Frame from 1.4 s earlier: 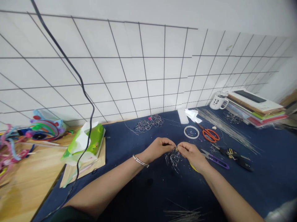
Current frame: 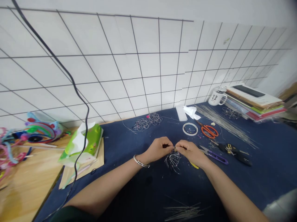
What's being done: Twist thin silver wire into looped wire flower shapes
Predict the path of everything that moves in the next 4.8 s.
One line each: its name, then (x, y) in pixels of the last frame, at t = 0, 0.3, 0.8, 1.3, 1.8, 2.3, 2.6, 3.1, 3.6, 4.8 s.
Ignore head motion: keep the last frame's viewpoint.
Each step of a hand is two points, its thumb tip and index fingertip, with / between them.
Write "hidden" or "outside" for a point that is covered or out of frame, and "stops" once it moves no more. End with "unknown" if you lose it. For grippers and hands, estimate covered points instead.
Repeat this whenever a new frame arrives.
looped silver wire bundle: (173, 160) (172, 161) (172, 162) (172, 161) (170, 162) (166, 158) (166, 155) (166, 157) (166, 162) (168, 161)
left hand: (173, 147)/(173, 150) (173, 149)/(175, 150) (172, 150)/(173, 152) (174, 150)/(174, 151) (172, 150)/(173, 151) (169, 146)/(171, 147) (168, 145)/(170, 145) (170, 146)/(172, 144) (171, 151)/(174, 148) (174, 153)/(177, 153)
right hand: (178, 148)/(177, 152) (178, 148)/(177, 152) (177, 150)/(177, 154) (178, 151)/(177, 154) (177, 151)/(176, 154) (178, 152)/(177, 154) (177, 151)/(177, 153) (177, 150)/(177, 152) (176, 155)/(175, 156) (177, 152)/(175, 152)

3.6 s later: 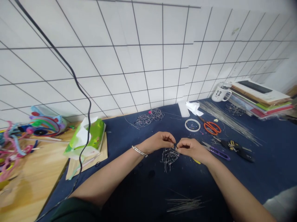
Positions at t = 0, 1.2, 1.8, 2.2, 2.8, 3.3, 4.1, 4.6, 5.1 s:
looped silver wire bundle: (169, 157) (171, 155) (173, 154) (173, 157) (171, 156) (169, 158) (174, 154) (174, 149) (173, 151)
left hand: (174, 146)/(177, 143) (178, 148)/(180, 148) (176, 143)/(179, 143) (178, 145)/(178, 144) (176, 145)/(178, 146) (174, 146)/(176, 149) (175, 142)/(175, 143) (174, 136)/(173, 138) (175, 136)/(174, 135)
right hand: (179, 150)/(178, 151) (180, 148)/(178, 147) (182, 146)/(181, 148) (180, 147)/(180, 149) (181, 147)/(181, 151) (180, 147)/(180, 152) (185, 145)/(182, 146) (185, 144)/(183, 145) (181, 142)/(179, 143)

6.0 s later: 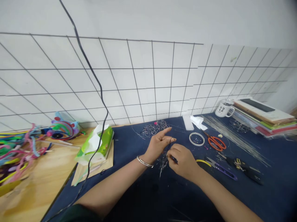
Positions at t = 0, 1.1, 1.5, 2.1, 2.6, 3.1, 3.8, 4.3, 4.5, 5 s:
looped silver wire bundle: (163, 162) (176, 158) (176, 161) (178, 169) (174, 165) (174, 156) (176, 163) (173, 167) (176, 164) (176, 173)
left hand: (172, 139)/(171, 128) (172, 148)/(172, 137) (168, 150)/(170, 143) (169, 160)/(169, 159) (175, 155)/(178, 155) (171, 149)/(169, 145) (176, 155)/(177, 150) (175, 157)/(177, 151) (177, 154)/(176, 148) (178, 146)/(175, 142)
right hand: (172, 156)/(170, 159) (185, 148)/(181, 148) (188, 148)/(184, 147) (184, 156)/(180, 152) (177, 159)/(177, 152) (177, 162)/(179, 157) (182, 157)/(179, 152) (179, 158)/(179, 159) (181, 156)/(181, 158) (180, 155)/(179, 153)

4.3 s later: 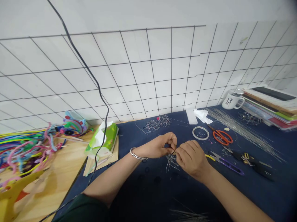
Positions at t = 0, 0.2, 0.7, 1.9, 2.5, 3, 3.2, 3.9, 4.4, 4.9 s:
looped silver wire bundle: (172, 162) (175, 159) (175, 168) (168, 155) (177, 159) (169, 159) (172, 156) (170, 158) (170, 162) (174, 153)
left hand: (175, 152)/(176, 146) (176, 149)/(175, 143) (176, 141)/(173, 137) (178, 143)/(174, 140) (181, 150)/(179, 143) (176, 148)/(175, 149) (176, 147)/(177, 145) (178, 148)/(181, 147) (173, 146)/(177, 145) (174, 145)/(178, 146)
right hand: (179, 153)/(179, 154) (181, 150)/(181, 153) (179, 150)/(178, 147) (175, 150)/(173, 150) (180, 144)/(179, 143) (187, 139)/(187, 142) (190, 139)/(192, 142) (178, 152)/(177, 154) (177, 153)/(174, 152) (179, 150)/(175, 148)

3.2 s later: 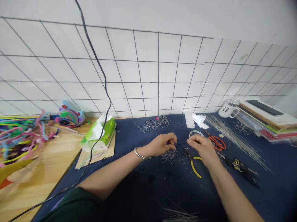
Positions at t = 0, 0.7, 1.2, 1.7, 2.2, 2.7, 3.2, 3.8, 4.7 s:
looped silver wire bundle: (170, 155) (168, 157) (168, 161) (171, 153) (173, 151) (172, 150) (174, 156) (174, 156) (176, 152)
right hand: (189, 140)/(189, 144) (176, 152)/(175, 154) (175, 153)/(172, 151) (177, 150)/(174, 148) (179, 146)/(177, 146) (178, 147)/(177, 149) (178, 149)/(179, 150) (179, 150)/(176, 149) (181, 149)/(179, 148)

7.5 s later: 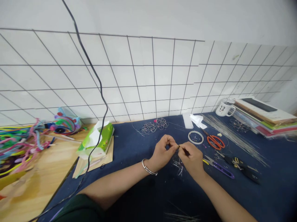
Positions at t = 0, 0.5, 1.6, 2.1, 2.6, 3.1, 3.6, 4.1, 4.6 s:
looped silver wire bundle: (178, 165) (178, 156) (174, 157) (173, 161) (177, 158) (171, 159) (169, 163) (170, 158) (167, 157)
left hand: (177, 146)/(175, 144) (179, 153)/(178, 149) (177, 150)/(176, 153) (178, 147)/(177, 152) (177, 143)/(180, 144) (165, 153)/(167, 153) (166, 155)/(167, 157) (167, 154)/(167, 157) (163, 150)/(164, 155)
right hand: (182, 149)/(179, 151) (183, 147)/(181, 150) (184, 145)/(183, 146) (181, 148)/(176, 145) (185, 145)/(181, 145) (182, 152)/(178, 152) (178, 152)/(174, 152) (179, 150)/(174, 144) (173, 158)/(172, 153)

